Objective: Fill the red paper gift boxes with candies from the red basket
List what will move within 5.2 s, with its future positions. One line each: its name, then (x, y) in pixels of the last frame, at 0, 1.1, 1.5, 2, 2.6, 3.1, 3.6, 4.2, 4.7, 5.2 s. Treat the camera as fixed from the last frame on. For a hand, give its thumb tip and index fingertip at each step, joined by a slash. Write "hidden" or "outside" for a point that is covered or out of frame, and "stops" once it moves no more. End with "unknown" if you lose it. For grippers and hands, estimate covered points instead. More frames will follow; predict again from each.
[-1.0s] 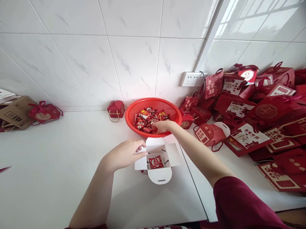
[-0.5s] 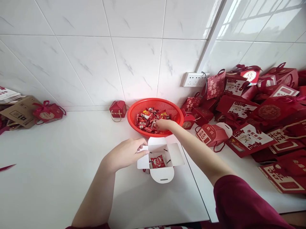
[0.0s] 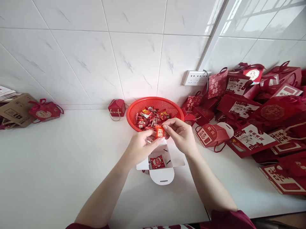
orange-red wrapped candy: (160, 132) (158, 145) (159, 142) (160, 144) (157, 154) stops
red and white wrapped candy: hidden hidden hidden hidden hidden hidden hidden hidden (163, 117) (158, 142)
left hand: (162, 138)/(161, 138) (164, 152)/(158, 151) (161, 148)/(161, 139) (160, 146)/(163, 143) (156, 147)/(156, 153) (158, 173)/(161, 154) (157, 174)/(161, 153) (158, 173)/(161, 154) (160, 166)/(163, 153) (158, 140)/(153, 140)
right hand: (165, 125)/(165, 126) (166, 148)/(176, 155) (170, 145)/(168, 144) (171, 146)/(169, 146) (174, 132)/(171, 134) (164, 124)/(165, 122) unknown

